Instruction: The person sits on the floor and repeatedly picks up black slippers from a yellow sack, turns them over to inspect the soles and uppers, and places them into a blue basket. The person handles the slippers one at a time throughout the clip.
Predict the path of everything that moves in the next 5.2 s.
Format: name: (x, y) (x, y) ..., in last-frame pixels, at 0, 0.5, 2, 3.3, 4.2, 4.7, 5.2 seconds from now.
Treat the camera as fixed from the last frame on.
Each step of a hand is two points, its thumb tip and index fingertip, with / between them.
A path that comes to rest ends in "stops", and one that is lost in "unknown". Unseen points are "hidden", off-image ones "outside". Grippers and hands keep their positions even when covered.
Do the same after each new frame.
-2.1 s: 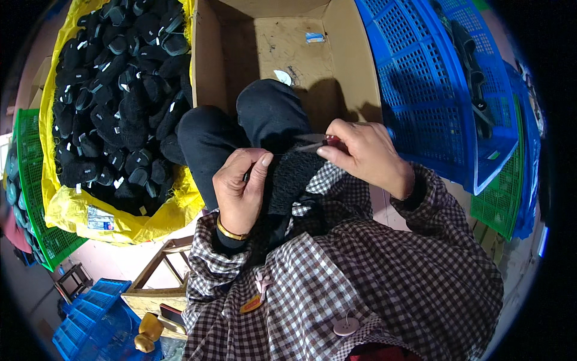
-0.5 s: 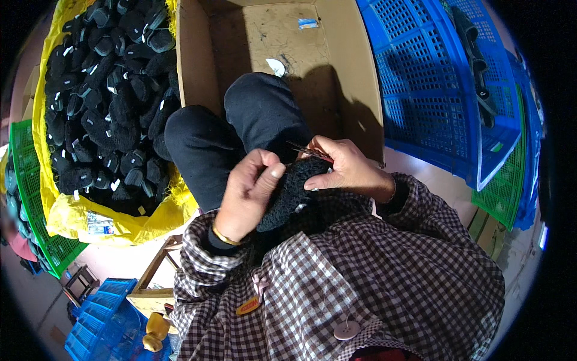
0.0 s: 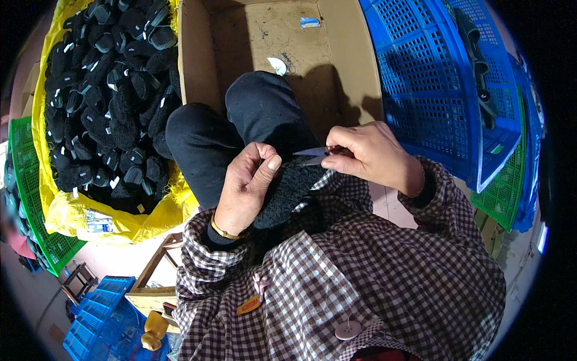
green plaid slipper with black fleece lining: (287, 191) (290, 187) (211, 156) (277, 112) (259, 135) (250, 140) (240, 143)
small thread snips with red handles: (323, 154) (324, 133) (275, 79) (315, 105) (275, 127) (261, 124) (243, 106)
left hand: (280, 158)/(276, 163) (270, 149)/(268, 153) (199, 140)/(232, 125) (266, 123)/(266, 119) (246, 123)/(243, 124) (244, 154)/(229, 141) (251, 177)/(230, 149)
right hand: (322, 165)/(336, 150) (313, 158)/(324, 134) (247, 109)/(257, 104) (296, 140)/(310, 104) (263, 154)/(267, 134) (253, 144)/(250, 132) (243, 139)/(241, 128)

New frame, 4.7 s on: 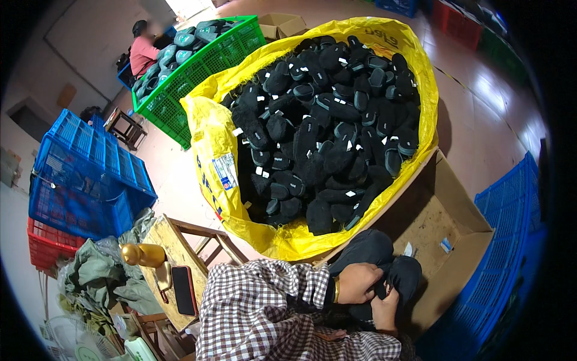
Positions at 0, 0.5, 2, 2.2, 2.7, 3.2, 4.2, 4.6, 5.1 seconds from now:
green plaid slipper with black fleece lining: (379, 289) (377, 286) (374, 297) (370, 292) (367, 283) (370, 287) (361, 284) (362, 293) (356, 285)
small thread snips with red handles: (388, 287) (397, 272) (396, 300) (391, 288) (392, 280) (396, 284) (382, 291) (376, 306) (373, 290)
left hand: (372, 293)/(376, 280) (360, 305)/(375, 285) (356, 313)/(367, 296) (351, 308)/(358, 289) (353, 304)/(355, 286) (352, 303)/(352, 289) (356, 315)/(350, 306) (346, 306)/(345, 288) (353, 311)/(354, 299)
right hand: (373, 290)/(378, 282) (377, 284)/(383, 279) (373, 317)/(378, 298) (368, 311)/(371, 297) (369, 297)/(374, 284) (375, 296)/(379, 279) (355, 297)/(371, 282) (361, 309)/(376, 301) (356, 297)/(364, 281)

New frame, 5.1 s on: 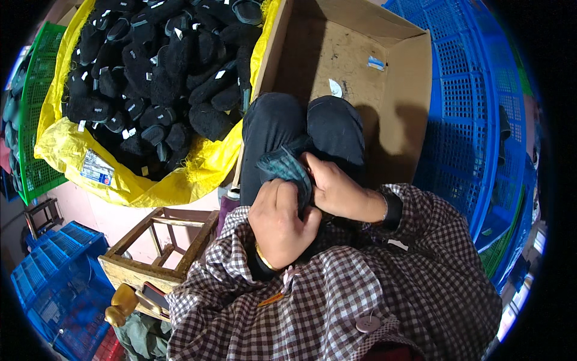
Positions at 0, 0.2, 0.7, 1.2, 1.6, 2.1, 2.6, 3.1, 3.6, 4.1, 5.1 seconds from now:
green plaid slipper with black fleece lining: (288, 171) (293, 170) (295, 185) (325, 202) (328, 198) (314, 192) (324, 176) (332, 155) (330, 121) (329, 143) (333, 189)
small thread snips with red handles: (317, 161) (311, 154) (361, 160) (344, 174) (333, 184) (319, 195) (333, 184) (346, 161) (346, 164) (346, 167) (369, 148)
left hand: (308, 207)/(295, 196) (317, 211)/(302, 186) (299, 223)/(282, 186) (302, 221)/(322, 187) (301, 209)/(323, 182) (292, 199)/(308, 174) (299, 188)/(312, 160) (306, 164)/(312, 137) (312, 112)/(310, 104) (318, 121)/(315, 96) (297, 203)/(298, 195)
right hand: (303, 183)/(298, 158) (306, 175)/(299, 152) (333, 172)/(339, 159) (331, 227)/(335, 181) (332, 212)/(339, 176) (323, 206)/(333, 174) (335, 185)/(347, 159) (340, 156)/(355, 132) (335, 114)/(350, 104) (330, 167)/(341, 163) (357, 148)/(355, 156)

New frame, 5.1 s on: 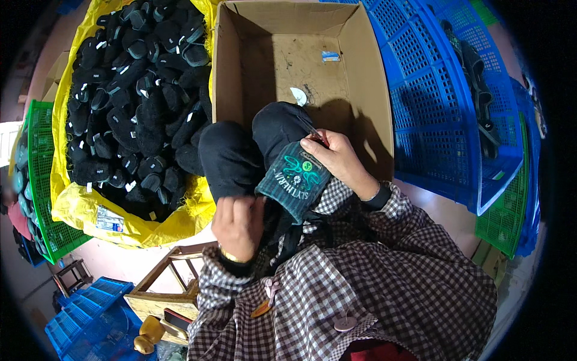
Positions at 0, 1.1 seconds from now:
left hand: (260, 206)/(255, 199) (319, 187)/(328, 165)
right hand: (302, 141)/(309, 150) (316, 136)/(306, 151)

